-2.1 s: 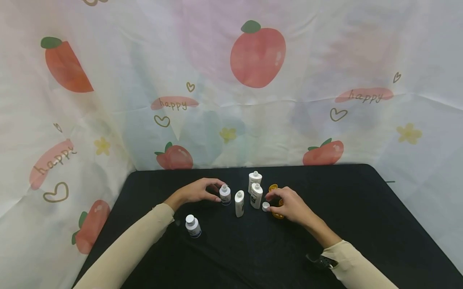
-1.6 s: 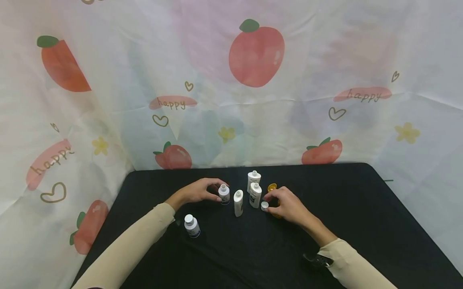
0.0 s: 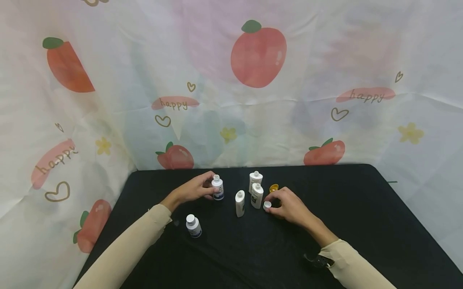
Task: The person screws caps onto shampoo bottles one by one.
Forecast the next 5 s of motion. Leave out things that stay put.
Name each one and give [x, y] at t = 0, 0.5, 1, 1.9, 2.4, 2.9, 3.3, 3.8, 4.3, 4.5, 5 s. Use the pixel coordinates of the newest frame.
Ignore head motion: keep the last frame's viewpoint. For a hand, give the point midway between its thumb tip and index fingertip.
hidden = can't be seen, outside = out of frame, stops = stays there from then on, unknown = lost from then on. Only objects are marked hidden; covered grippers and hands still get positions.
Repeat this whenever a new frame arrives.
round white bottle with blue label: [218, 189] [214, 185] [211, 179] [213, 175] [222, 177] [228, 183] [230, 183] [233, 183] [237, 184] [238, 183] [241, 181]
small white screw cap: [267, 206] [270, 202] [270, 192] [253, 173] [248, 167] [248, 163] [246, 165] [245, 165] stops
left hand: [227, 186] [224, 184] [221, 180] [223, 175] [231, 178] [238, 182] [239, 184] [241, 185] [246, 184] [248, 183] [250, 181]
right hand: [274, 206] [277, 202] [276, 192] [259, 173] [256, 168] [255, 164] [255, 167] [252, 167] [251, 166] stops

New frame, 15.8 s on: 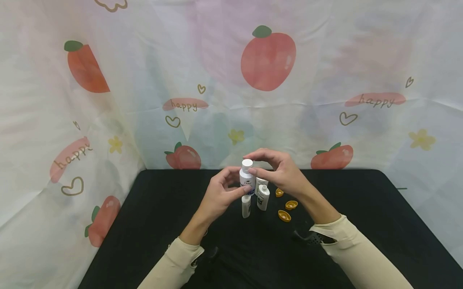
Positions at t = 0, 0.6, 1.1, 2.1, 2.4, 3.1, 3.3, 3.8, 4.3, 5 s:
round white bottle with blue label: [247, 181] [248, 183] [248, 185] [239, 194] [235, 196] [226, 202] [223, 203] [220, 208] [216, 214] [215, 216]
small white screw cap: [247, 165] [249, 167] [248, 170] [239, 179] [236, 183] [225, 190] [222, 191] [218, 197] [215, 204] [213, 207]
left hand: [257, 179] [257, 180] [257, 183] [248, 193] [244, 193] [235, 198] [232, 199] [229, 205] [226, 210] [224, 214]
right hand: [256, 166] [257, 169] [257, 172] [247, 182] [243, 185] [233, 190] [232, 192] [227, 197] [224, 203] [221, 206]

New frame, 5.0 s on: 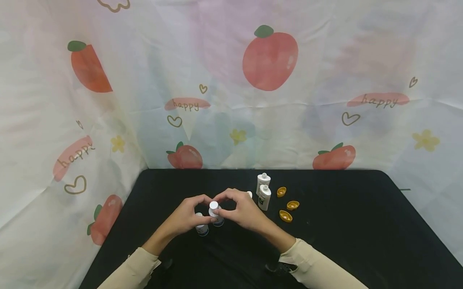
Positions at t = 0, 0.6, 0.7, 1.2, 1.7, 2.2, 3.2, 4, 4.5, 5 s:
round white bottle with blue label: [216, 216] [215, 220] [215, 220] [216, 222] [216, 222] [217, 223] stops
small white screw cap: [214, 206] [213, 211] [213, 211] [214, 213] stops
left hand: [225, 213] [224, 216] [224, 217] [225, 219] [225, 220] [225, 220] [226, 215] [237, 202] [245, 197] [249, 196]
right hand: [222, 206] [220, 210] [221, 211] [221, 212] [222, 213] [223, 214] [230, 210] [258, 195] [274, 189] [283, 190]

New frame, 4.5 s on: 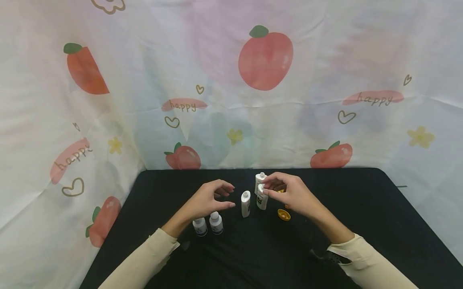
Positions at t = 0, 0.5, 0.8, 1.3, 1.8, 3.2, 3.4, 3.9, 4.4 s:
flat white shampoo bottle: [245, 204] [245, 204] [245, 204] [245, 204] [245, 204] [245, 202] [245, 202] [244, 199] [240, 190]
left hand: [242, 197] [247, 195] [252, 195] [255, 197] [255, 199] [256, 199] [255, 198] [253, 194] [248, 183]
right hand: [271, 188] [281, 189] [284, 192] [288, 200] [291, 207] [288, 215] stops

